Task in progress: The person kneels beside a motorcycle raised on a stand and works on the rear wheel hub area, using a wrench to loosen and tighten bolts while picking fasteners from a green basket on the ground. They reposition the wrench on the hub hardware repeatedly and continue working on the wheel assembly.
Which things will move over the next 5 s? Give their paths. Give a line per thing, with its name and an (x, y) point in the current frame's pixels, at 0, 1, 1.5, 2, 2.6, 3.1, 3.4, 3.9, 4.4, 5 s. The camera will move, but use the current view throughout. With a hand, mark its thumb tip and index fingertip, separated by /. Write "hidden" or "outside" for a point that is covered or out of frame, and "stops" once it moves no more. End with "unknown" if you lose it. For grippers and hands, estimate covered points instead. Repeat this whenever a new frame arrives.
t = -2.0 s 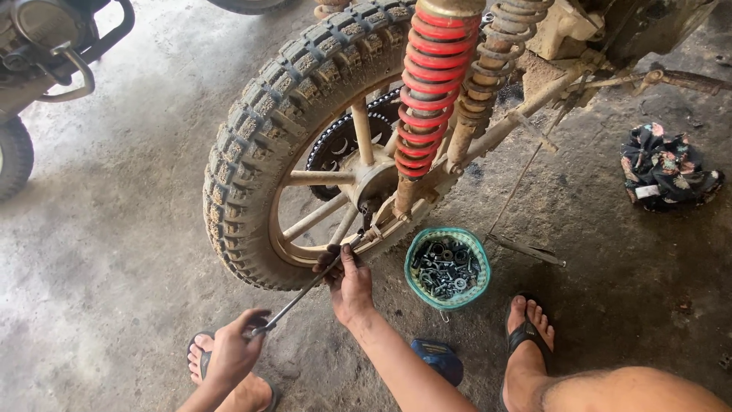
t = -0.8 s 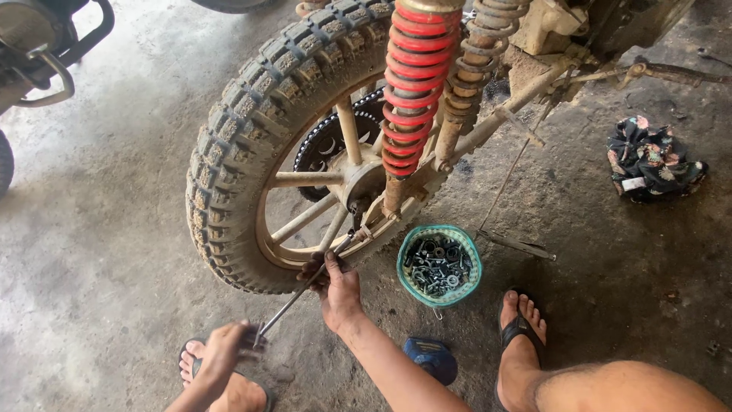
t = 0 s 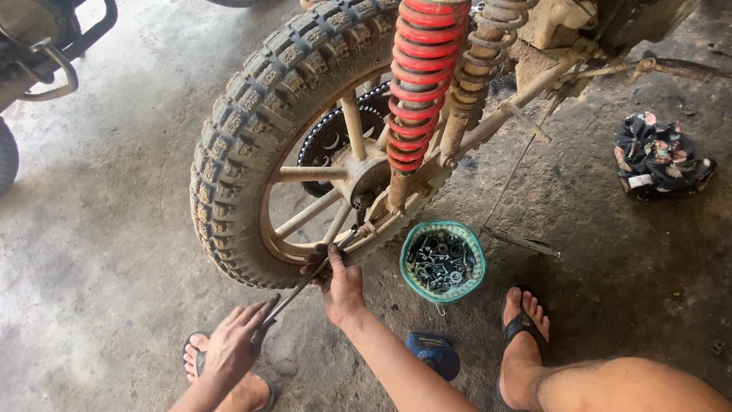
left hand: (266, 326)/(269, 302) (264, 327)/(264, 305) (262, 336)/(264, 310) (262, 331)/(260, 306) (259, 330)/(268, 328) (262, 336)/(264, 318) (265, 331)/(274, 313) (268, 325)/(287, 318) (270, 329)/(293, 318) (277, 328)/(281, 307)

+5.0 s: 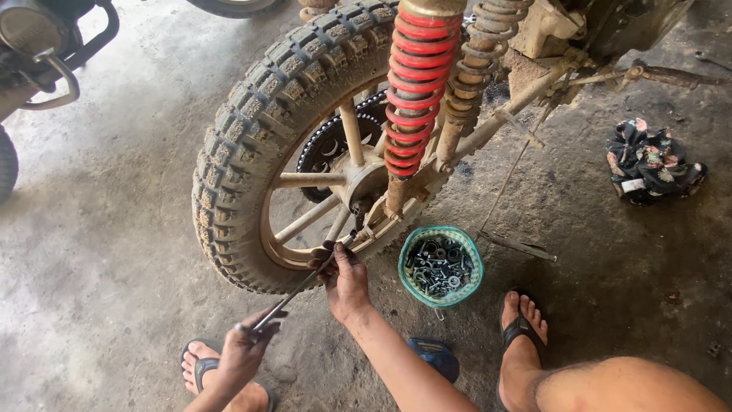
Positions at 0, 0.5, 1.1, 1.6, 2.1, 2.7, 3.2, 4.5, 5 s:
left hand: (277, 331)/(281, 311) (256, 332)/(262, 299) (251, 333)/(277, 315) (256, 329)/(275, 330) (257, 329)/(261, 306) (268, 332)/(271, 311) (272, 329)/(280, 315) (265, 325)/(284, 327) (264, 332)/(273, 318)

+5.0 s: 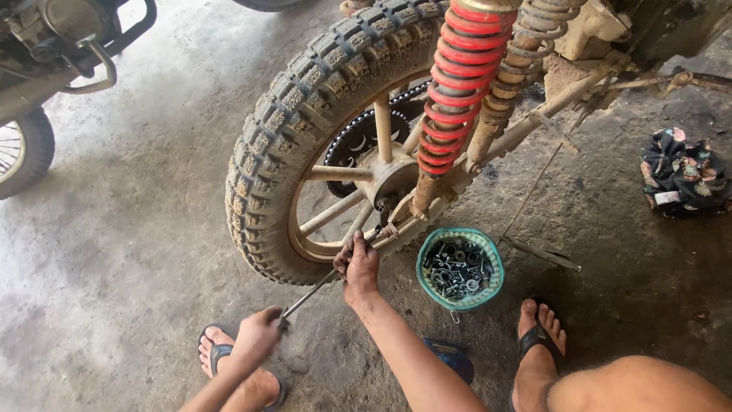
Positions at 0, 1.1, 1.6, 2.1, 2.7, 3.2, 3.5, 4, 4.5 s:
left hand: (284, 320)/(293, 307) (296, 313)/(309, 301) (299, 320)/(307, 294) (273, 327)/(280, 313) (304, 325)/(311, 313) (270, 311)/(277, 292) (290, 310)/(304, 310) (286, 320)/(295, 309) (298, 350)/(328, 317)

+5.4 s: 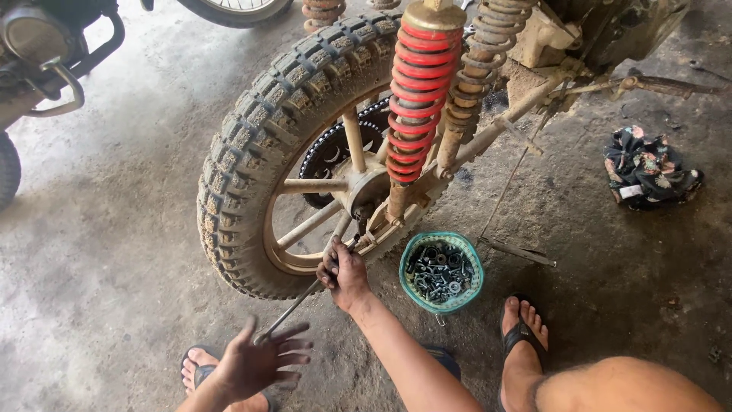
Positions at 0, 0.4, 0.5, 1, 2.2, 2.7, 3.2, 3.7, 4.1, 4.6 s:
left hand: (263, 320)/(308, 323) (281, 318)/(289, 309) (277, 317)/(284, 307) (281, 332)/(288, 310) (285, 323)/(290, 302) (295, 334)/(315, 314) (279, 329)/(295, 322) (285, 325)/(293, 306) (276, 323)/(295, 320) (274, 318)/(288, 301)

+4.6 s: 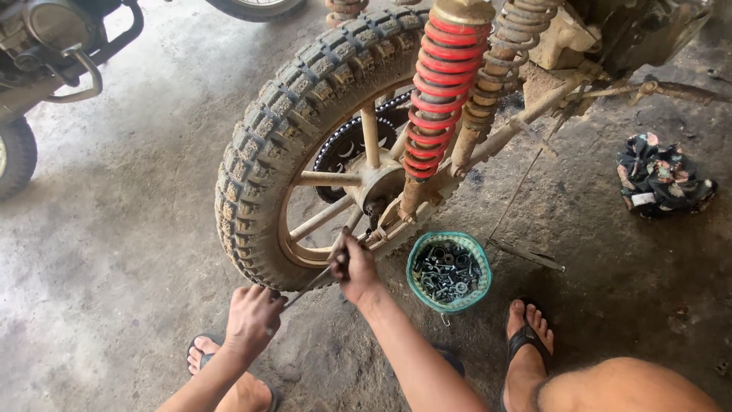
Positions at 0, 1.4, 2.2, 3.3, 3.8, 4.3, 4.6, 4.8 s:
metal T-handle socket wrench: (319, 277) (323, 280) (321, 281) (322, 283) (326, 279) (318, 312) (334, 321) (338, 320)
left hand: (277, 313)/(292, 296) (297, 327)/(311, 313) (295, 329)/(303, 315) (284, 318)/(295, 307) (293, 308)/(301, 296) (293, 361)/(294, 356) (312, 361)/(306, 365) (314, 354)/(312, 361)
right hand: (346, 228)/(346, 251) (346, 229)/(347, 253) (352, 225)/(355, 247) (347, 236)/(341, 259) (349, 230)/(345, 252) (330, 273)/(328, 292) (354, 288)/(345, 298) (362, 290)/(351, 299)

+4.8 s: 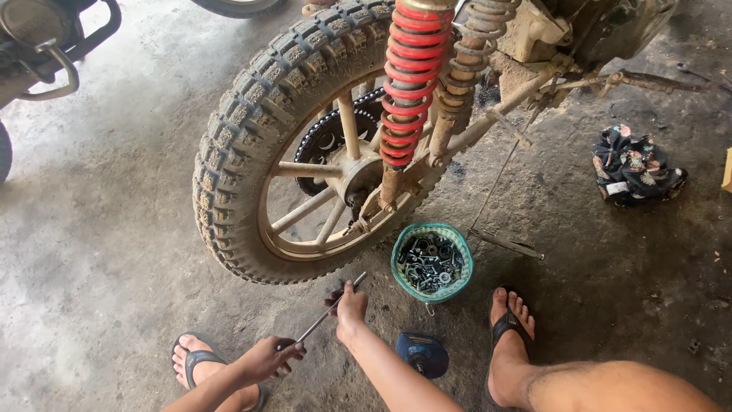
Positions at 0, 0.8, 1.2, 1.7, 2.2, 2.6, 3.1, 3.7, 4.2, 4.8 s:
green basket of nuts and bolts: (431, 262) (431, 262) (431, 262) (431, 262) (431, 262) (431, 262) (431, 262) (431, 262) (411, 274) (400, 287)
metal pliers: (508, 244) (508, 244) (508, 244) (508, 244) (508, 244) (508, 244) (508, 244) (508, 244) (506, 238) (459, 232)
left hand: (302, 347)/(301, 354) (299, 344)/(302, 338) (343, 304)/(342, 299) (380, 276)/(382, 270) (386, 276)/(388, 271) (389, 272)/(391, 268) (394, 270)/(397, 265) (405, 271)/(391, 256) (380, 277)/(372, 268) (369, 278)/(359, 263)
right hand: (349, 283)/(338, 292) (402, 260)/(404, 260) (438, 252)/(436, 249) (442, 247)/(439, 244) (442, 244)/(441, 243) (453, 257)/(452, 255) (464, 227)/(463, 226) (472, 227)/(483, 216) (481, 238)/(480, 220) (440, 231)/(443, 225)

